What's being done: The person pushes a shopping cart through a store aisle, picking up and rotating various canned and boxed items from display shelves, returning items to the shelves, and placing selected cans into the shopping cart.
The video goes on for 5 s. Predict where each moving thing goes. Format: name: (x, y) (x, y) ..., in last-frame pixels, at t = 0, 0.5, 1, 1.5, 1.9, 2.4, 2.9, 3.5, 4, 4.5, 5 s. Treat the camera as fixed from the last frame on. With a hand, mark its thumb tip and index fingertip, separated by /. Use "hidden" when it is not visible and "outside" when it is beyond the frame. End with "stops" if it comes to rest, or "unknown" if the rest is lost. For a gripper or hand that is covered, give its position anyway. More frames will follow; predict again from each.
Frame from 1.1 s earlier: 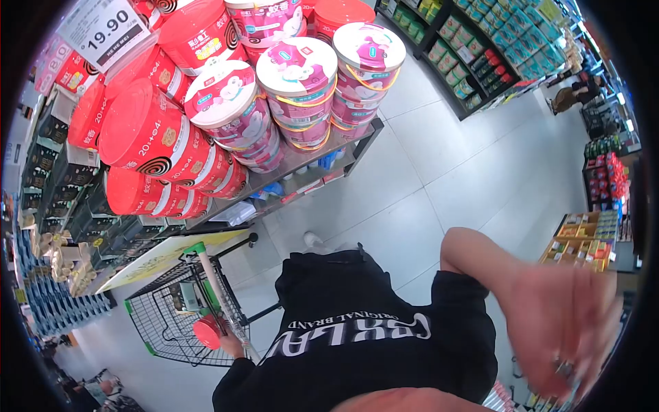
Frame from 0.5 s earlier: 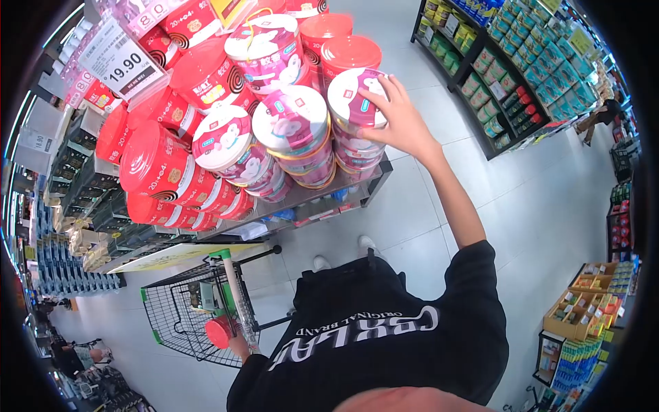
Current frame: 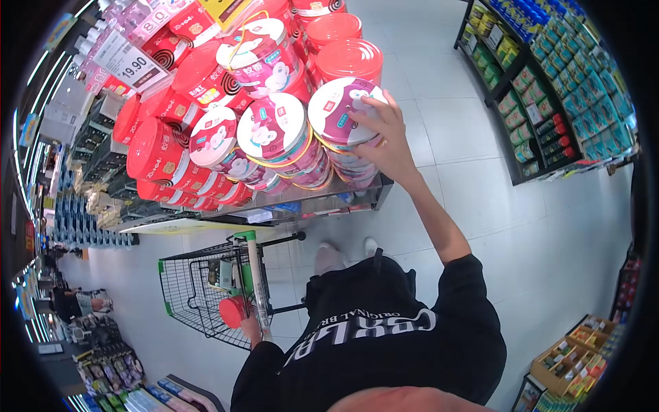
pink and white tub with yellow handle: (347, 118) (348, 117) (350, 120) (364, 117) (347, 172) (352, 206) (383, 219) (322, 268) (240, 313) (208, 332) (207, 330)
left hand: (252, 309)/(248, 317) (254, 300)/(243, 299) (351, 160)/(324, 125) (382, 165)/(316, 122) (292, 172)/(314, 153) (305, 191)/(324, 177) (361, 250)/(334, 208) (300, 271)/(308, 253) (238, 319)/(231, 305) (214, 332)/(215, 330) (254, 338)/(251, 337)
right hand: (361, 150)/(351, 118) (367, 148)/(379, 100) (369, 161)/(372, 106) (368, 178)/(376, 119) (386, 203)/(394, 146) (369, 242)/(389, 181) (420, 195)/(395, 189) (361, 273)/(345, 227) (265, 299)/(263, 284) (214, 321)/(212, 308) (239, 301)/(243, 292)

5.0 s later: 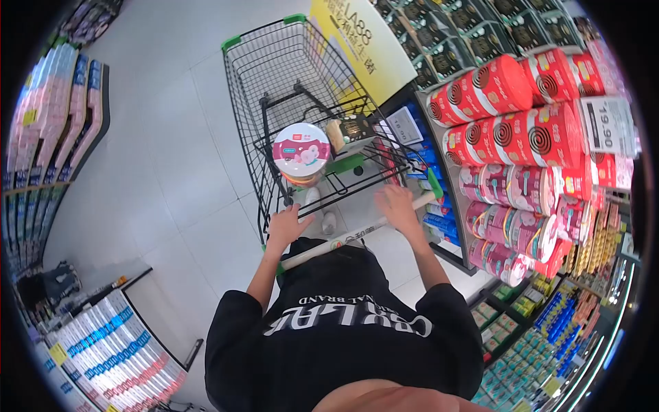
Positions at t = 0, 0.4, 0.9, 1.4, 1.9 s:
wire shopping cart with green trim: (309, 129) (316, 128) (310, 117) (283, 71) (262, 30)
left hand: (310, 215)/(299, 203) (306, 215)/(298, 214) (293, 203)/(283, 202) (262, 150)/(254, 149) (232, 82)/(226, 85)
right hand: (377, 197)/(381, 192) (392, 198)/(399, 206) (383, 188)/(388, 197) (350, 129)/(357, 140) (309, 52)/(317, 62)

